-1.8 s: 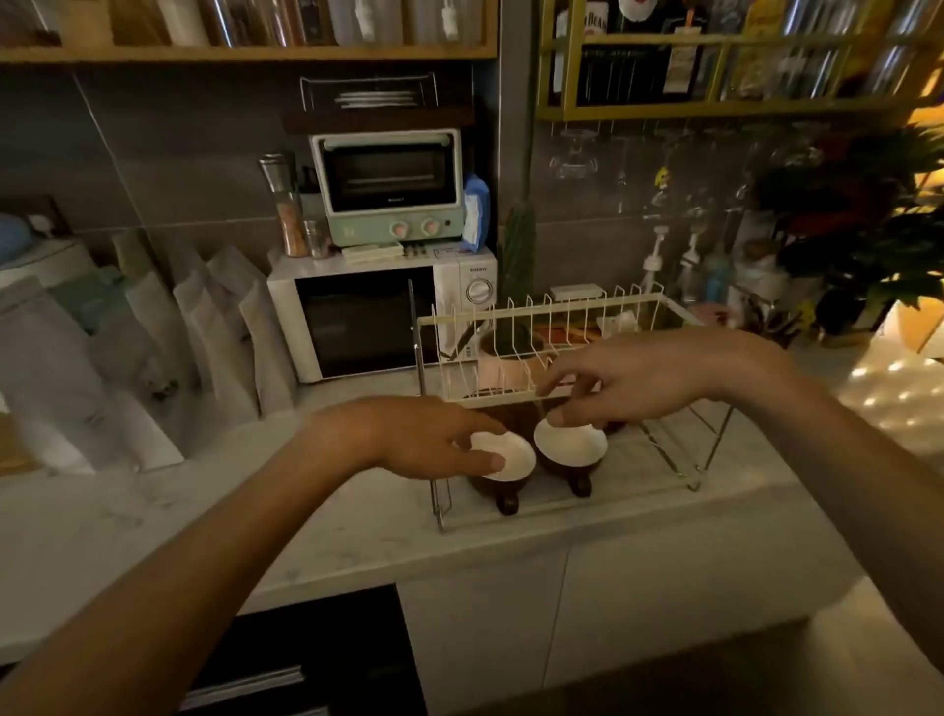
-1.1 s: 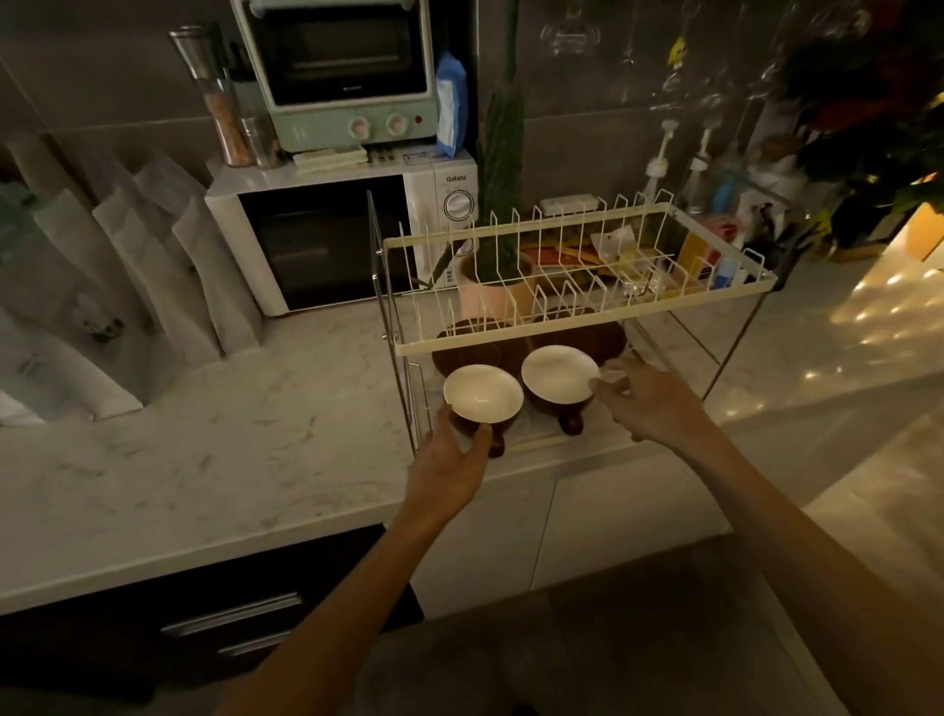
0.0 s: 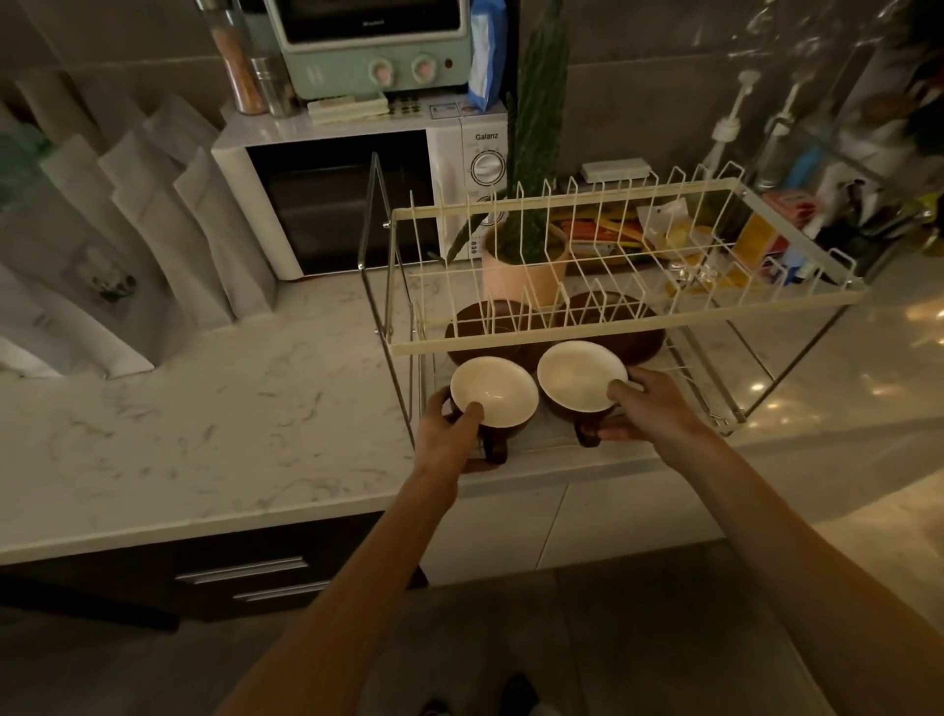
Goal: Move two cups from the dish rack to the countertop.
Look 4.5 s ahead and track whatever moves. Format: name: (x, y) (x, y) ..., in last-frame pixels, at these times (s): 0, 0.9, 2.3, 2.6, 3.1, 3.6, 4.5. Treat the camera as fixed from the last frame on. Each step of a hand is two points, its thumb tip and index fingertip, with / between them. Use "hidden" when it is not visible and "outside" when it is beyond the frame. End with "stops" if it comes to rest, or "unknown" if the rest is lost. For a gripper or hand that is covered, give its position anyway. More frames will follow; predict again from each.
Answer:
brown cup with white interior: (494, 397) (456, 487) (93, 488) (51, 473) (41, 465) (51, 464) (52, 469)
brown cup with white interior: (581, 382) (558, 452) (219, 425) (176, 415) (149, 416) stops
left hand: (482, 408)/(453, 385) (431, 495)/(416, 457) (75, 508)/(65, 503) (34, 495)/(23, 497) (19, 489)/(12, 487) (27, 487)/(16, 485) (3, 488)/outside
right hand: (607, 390)/(608, 368) (589, 464)/(588, 431) (252, 421)/(263, 401) (205, 414)/(219, 397) (177, 414)/(188, 403) (180, 417)/(194, 405) (161, 398)/(195, 374)

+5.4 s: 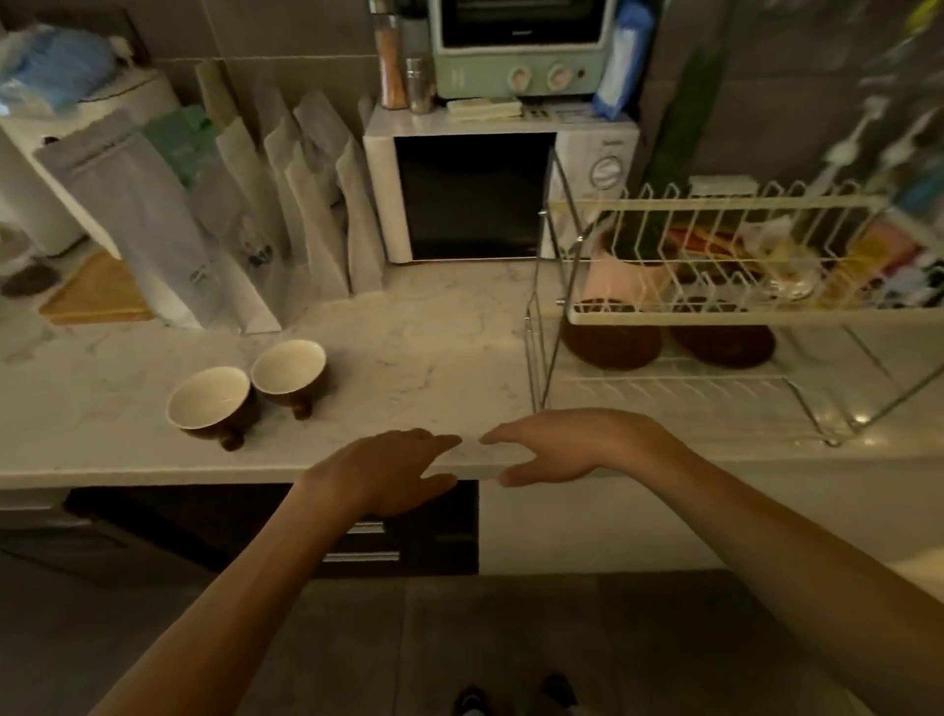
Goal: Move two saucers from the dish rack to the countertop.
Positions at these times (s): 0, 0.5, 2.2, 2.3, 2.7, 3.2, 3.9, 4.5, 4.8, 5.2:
brown saucer: (612, 335) (612, 335) hidden hidden (613, 375) (623, 430) (487, 490) (416, 410) (421, 384) (422, 372)
left hand: (455, 477)/(464, 431) (625, 453)/(624, 410) unknown
right hand: (499, 477)/(481, 433) (638, 424)/(627, 388) unknown

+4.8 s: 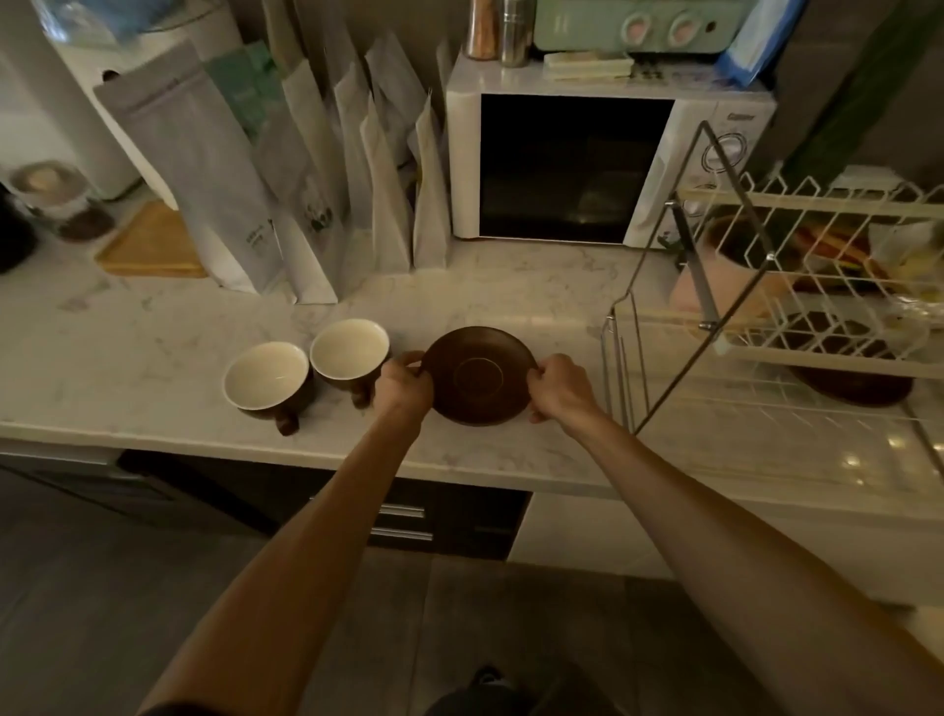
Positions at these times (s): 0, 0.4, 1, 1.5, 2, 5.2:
brown saucer: (479, 375) (479, 357) (478, 348) (478, 347) (476, 338) (475, 339)
left hand: (426, 372)/(425, 358) (427, 360)/(426, 337) (428, 346)/(427, 329) (423, 349)/(429, 329) (446, 338)/(432, 318) (792, 373)/(791, 369)
right hand: (535, 366)/(532, 382) (526, 349)/(526, 361) (523, 342)/(529, 350) (521, 340)/(525, 350) (513, 332)/(533, 332) (905, 382)/(903, 391)

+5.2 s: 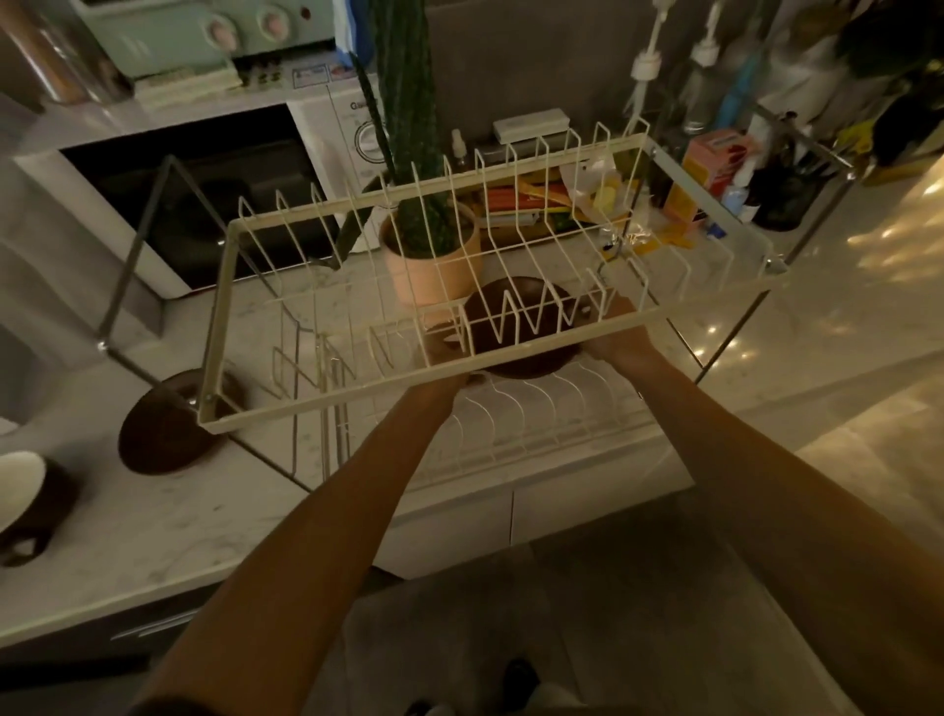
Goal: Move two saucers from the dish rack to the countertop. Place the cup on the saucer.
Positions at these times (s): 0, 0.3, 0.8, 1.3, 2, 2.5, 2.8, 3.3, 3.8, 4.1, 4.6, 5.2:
brown saucer: (521, 326) (500, 359) (458, 473) (361, 593) (180, 587) (199, 533) (209, 524) (213, 518) (189, 524) stops
left hand: (475, 354)/(479, 347) (442, 381)/(440, 362) (392, 498)/(390, 463) (289, 624)/(291, 578) (100, 623)/(114, 572) (130, 567)/(141, 527) (143, 557)/(150, 522) (146, 548)/(152, 514) (80, 543)/(91, 516) outside outside outside
right hand: (578, 325)/(575, 336) (553, 335)/(557, 344) (521, 444)/(523, 456) (424, 557)/(437, 561) (253, 546)/(254, 568) (255, 498)/(271, 512) (261, 490)/(280, 500) (262, 483)/(286, 486) (191, 467)/(236, 454) (58, 452)/(96, 423) outside/(38, 456) (44, 478)/(57, 465)

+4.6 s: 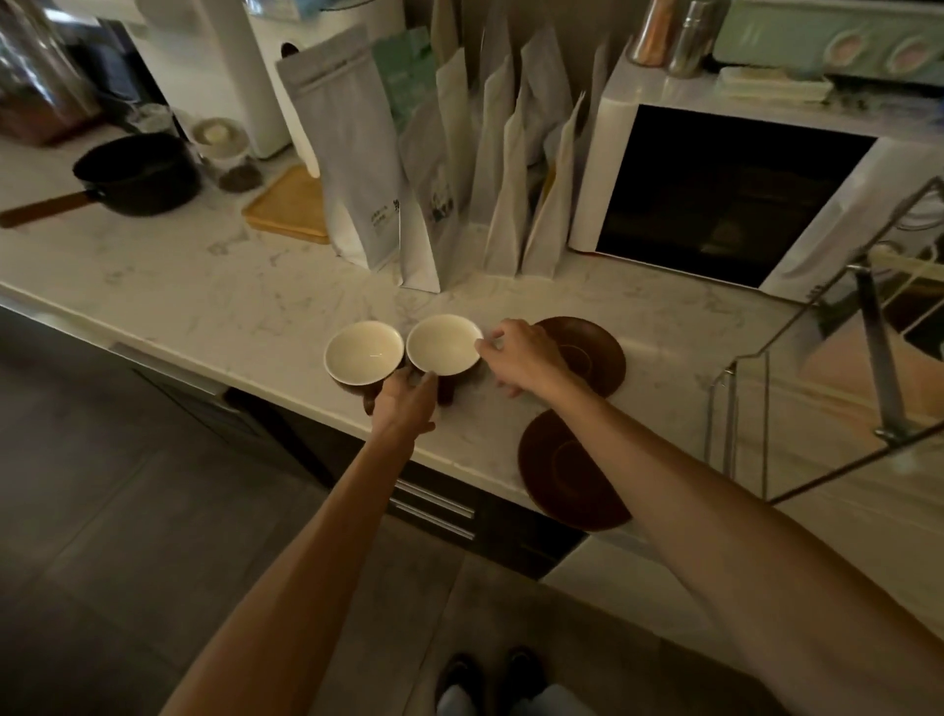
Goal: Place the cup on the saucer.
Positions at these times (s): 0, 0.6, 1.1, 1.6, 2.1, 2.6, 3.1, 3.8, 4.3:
brown cup with white interior: (445, 350) (446, 351) (495, 328) (568, 335) (573, 343) stops
left hand: (434, 371)/(421, 368) (432, 365)/(432, 360) (476, 344)/(457, 325) (540, 345)/(530, 331) (549, 351)/(537, 339) (551, 352)/(536, 339) (546, 341)/(530, 328) (344, 358)/(329, 329) (316, 367)/(293, 351)
right hand: (479, 339)/(492, 336) (479, 352)/(479, 345) (528, 330)/(525, 327) (604, 338)/(600, 339) (610, 346)/(608, 341) (612, 347)/(609, 344) (609, 332)/(621, 330) (426, 328)/(427, 312) (384, 351)/(398, 324)

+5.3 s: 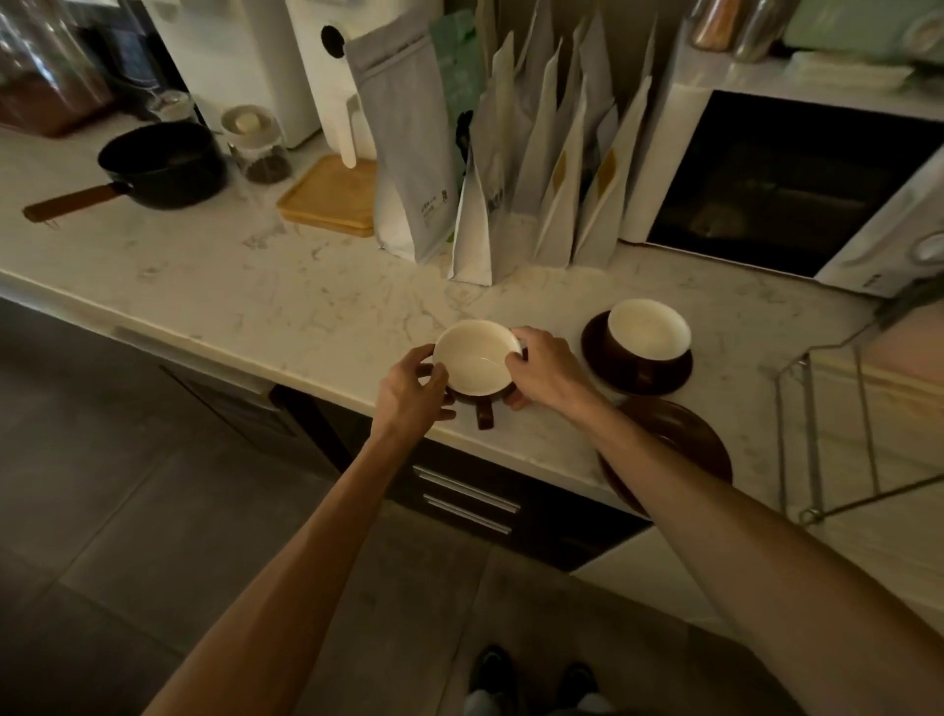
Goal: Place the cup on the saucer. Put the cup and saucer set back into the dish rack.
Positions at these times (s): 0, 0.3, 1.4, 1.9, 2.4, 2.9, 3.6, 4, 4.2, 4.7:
brown cup with white interior: (478, 365) (530, 386) (681, 447) (675, 446) (674, 446) (673, 446) (717, 530) (860, 631) outside outside
brown saucer: (668, 450) (668, 450) (668, 450) (668, 450) (668, 450) (664, 480) (706, 568) (840, 670) outside outside
left hand: (445, 362)/(432, 342) (499, 383)/(485, 359) (655, 444)/(641, 414) (651, 443)/(634, 412) (640, 424)/(618, 407) (642, 433)/(635, 421) (686, 514)/(677, 493) (827, 616)/(815, 586) outside/(923, 612) outside
right hand: (511, 356)/(507, 334) (568, 379)/(562, 354) (722, 448)/(715, 417) (715, 448)/(711, 415) (728, 431)/(728, 419) (726, 437)/(716, 423) (779, 529)/(762, 502) outside/(915, 597) outside outside

